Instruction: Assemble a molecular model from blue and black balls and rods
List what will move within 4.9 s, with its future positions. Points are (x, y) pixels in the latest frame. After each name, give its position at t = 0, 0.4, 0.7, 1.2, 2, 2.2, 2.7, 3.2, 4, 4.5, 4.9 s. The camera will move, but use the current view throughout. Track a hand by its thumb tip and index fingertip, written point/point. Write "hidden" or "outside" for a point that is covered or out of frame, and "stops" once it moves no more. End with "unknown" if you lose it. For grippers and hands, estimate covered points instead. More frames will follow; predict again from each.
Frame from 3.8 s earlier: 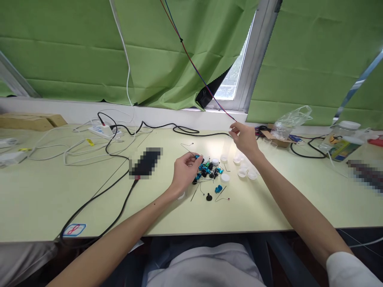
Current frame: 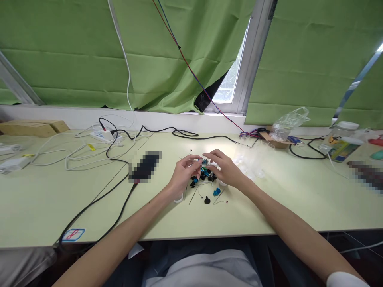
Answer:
left hand: (203, 160)/(203, 160) (204, 161)/(204, 161) (194, 151)/(204, 160) (193, 152)/(202, 160) (200, 155)/(198, 164) (202, 156)/(198, 165) (203, 158)/(198, 166) (204, 159)/(198, 165) (200, 160)/(198, 164) (199, 156)/(199, 159) (201, 157)/(200, 162)

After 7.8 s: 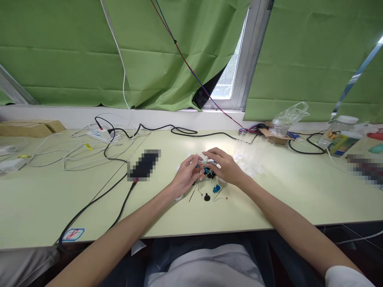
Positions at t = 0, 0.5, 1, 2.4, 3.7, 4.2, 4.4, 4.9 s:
left hand: (199, 155)/(202, 161) (200, 155)/(203, 160) (200, 154)/(200, 160) (210, 167)/(207, 162) (204, 159)/(201, 161) (200, 153)/(201, 160) (203, 157)/(202, 163) (207, 162)/(205, 163)
right hand: (207, 163)/(201, 155) (207, 163)/(200, 155) (206, 163)/(199, 156) (207, 154)/(209, 146) (212, 162)/(208, 159) (213, 156)/(209, 152) (215, 149)/(210, 145) (213, 151)/(208, 147)

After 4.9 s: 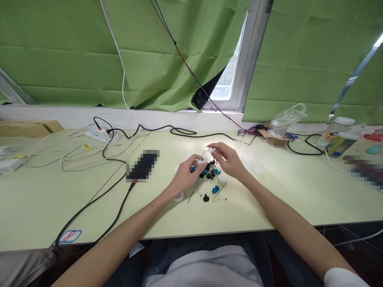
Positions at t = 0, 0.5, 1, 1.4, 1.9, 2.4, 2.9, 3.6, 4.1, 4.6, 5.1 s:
white plastic model frame with thin rods: (207, 156) (207, 158) (207, 159) (208, 160) (207, 162) (208, 163) stops
left hand: (207, 163)/(204, 163) (208, 164)/(207, 164) (208, 165)/(207, 166) (208, 166)/(207, 168) (208, 163)/(206, 176) (210, 166)/(205, 178) stops
right hand: (213, 152)/(207, 148) (212, 154)/(206, 150) (212, 155)/(205, 151) (211, 157)/(206, 155) (210, 156)/(209, 159) (210, 155)/(212, 162) (212, 157)/(215, 164) (213, 158)/(216, 165) (212, 159)/(216, 165) (211, 153)/(212, 164) (213, 154)/(212, 164)

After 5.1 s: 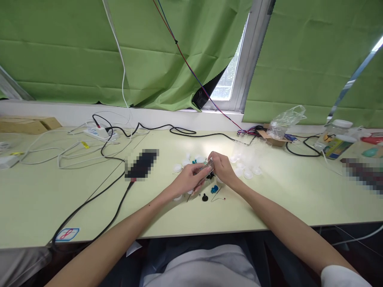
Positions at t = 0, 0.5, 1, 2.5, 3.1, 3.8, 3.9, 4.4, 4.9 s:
white plastic model frame with thin rods: (208, 165) (209, 164) (208, 164) (219, 140) (221, 146) (221, 145) (224, 144) stops
left hand: (211, 168)/(204, 179) (211, 169)/(205, 179) (211, 169)/(204, 179) (202, 161)/(203, 164) (203, 164)/(204, 168) (202, 164)/(203, 168) (202, 165)/(203, 169) (203, 167)/(203, 171) (200, 167)/(202, 167)
right hand: (212, 153)/(211, 164) (213, 156)/(211, 165) (212, 155)/(211, 165) (219, 136)/(217, 129) (222, 141)/(221, 136) (225, 135)/(223, 132) (217, 149)/(217, 150) (213, 158)/(212, 161) (204, 169)/(203, 169)

